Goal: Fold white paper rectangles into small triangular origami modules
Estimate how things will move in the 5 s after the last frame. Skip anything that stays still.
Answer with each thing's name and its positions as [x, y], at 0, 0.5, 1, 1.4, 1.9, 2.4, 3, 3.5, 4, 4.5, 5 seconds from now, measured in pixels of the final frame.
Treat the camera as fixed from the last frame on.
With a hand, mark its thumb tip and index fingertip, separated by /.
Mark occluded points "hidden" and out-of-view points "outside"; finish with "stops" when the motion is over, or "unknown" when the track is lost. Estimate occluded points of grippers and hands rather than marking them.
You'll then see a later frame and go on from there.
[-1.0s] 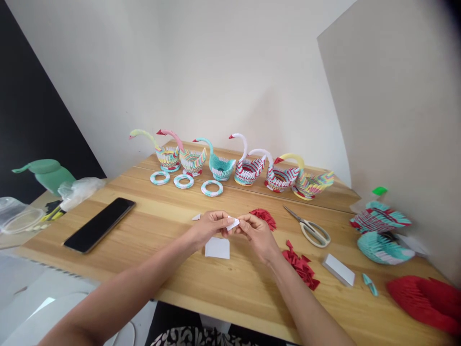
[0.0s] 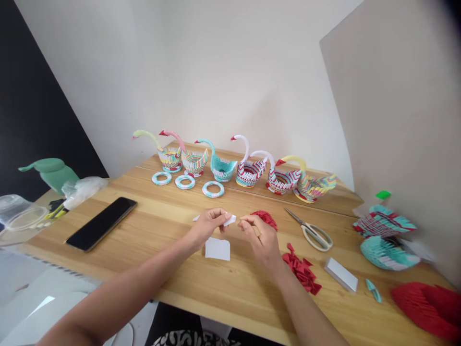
small folded white paper piece: [230, 220] [230, 226] [231, 226] [235, 223] [234, 223] [239, 224] [239, 225] [242, 225] [240, 229] stops
left hand: [233, 215]/[228, 225] [235, 219]/[229, 227] [237, 223]/[230, 228] [235, 226]/[236, 228] [236, 224]/[234, 229] [236, 227]/[235, 231] [237, 228]/[234, 232] [236, 228]/[233, 231] [236, 229]/[234, 234] stops
right hand: [244, 223]/[239, 224] [241, 229]/[233, 227] [240, 228]/[235, 227] [241, 222]/[240, 223] [238, 224]/[235, 221] [240, 222]/[241, 231] [240, 224]/[241, 233] [245, 218]/[250, 234] [240, 222]/[247, 239] [241, 224]/[247, 240] [241, 227]/[250, 242]

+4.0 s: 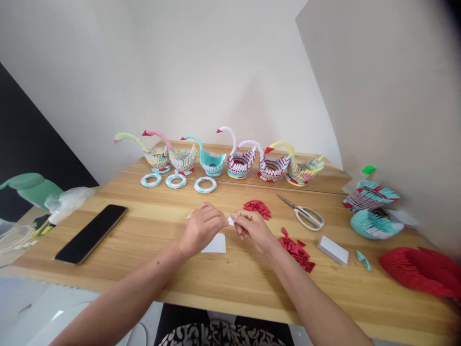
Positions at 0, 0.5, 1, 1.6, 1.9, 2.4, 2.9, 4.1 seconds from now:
right hand: [231, 214]/[239, 230] [231, 216]/[239, 231] [231, 219]/[242, 232] [233, 216]/[242, 228] [232, 217]/[242, 229] [233, 217]/[239, 228] [232, 216]/[234, 224] [233, 215]/[232, 217]

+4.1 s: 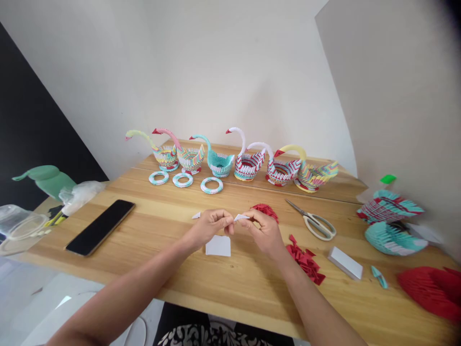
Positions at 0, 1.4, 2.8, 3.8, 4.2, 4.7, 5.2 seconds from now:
left hand: [236, 218]/[231, 229] [235, 219]/[232, 228] [233, 218]/[233, 226] [231, 215]/[231, 222] [236, 220]/[233, 222] [233, 216]/[229, 213] [233, 220]/[234, 218]

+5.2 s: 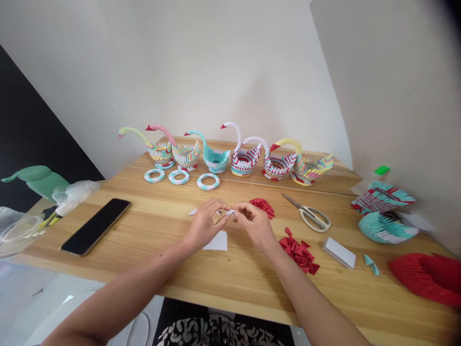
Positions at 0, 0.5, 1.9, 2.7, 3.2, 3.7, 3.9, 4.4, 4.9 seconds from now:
small folded white paper piece: [230, 212] [232, 210] [243, 209] [246, 207] [241, 209] [234, 206] stops
left hand: [228, 215]/[230, 212] [228, 213]/[228, 215] [203, 189]/[204, 177] [242, 215]/[252, 205] [237, 212]/[247, 207] [231, 205]/[232, 198] [230, 210]/[235, 199] [232, 208]/[233, 196] [235, 209]/[235, 196]
right hand: [234, 213]/[231, 210] [235, 211]/[231, 208] [242, 210]/[240, 205] [244, 206]/[246, 200] [240, 208]/[242, 202] [240, 206]/[238, 204] [237, 209]/[239, 207] [239, 212]/[233, 210] [239, 210]/[238, 211]

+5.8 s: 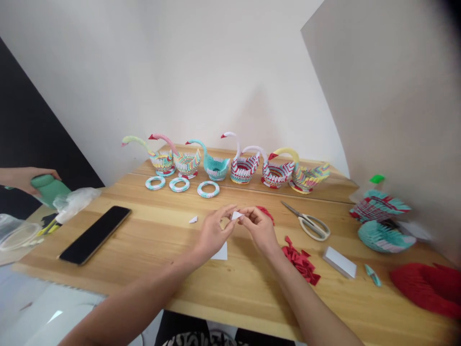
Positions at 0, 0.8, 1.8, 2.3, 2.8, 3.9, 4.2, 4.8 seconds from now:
left hand: [234, 220]/[236, 207] [236, 217]/[234, 200] [230, 213]/[232, 218] [234, 215]/[233, 224] stops

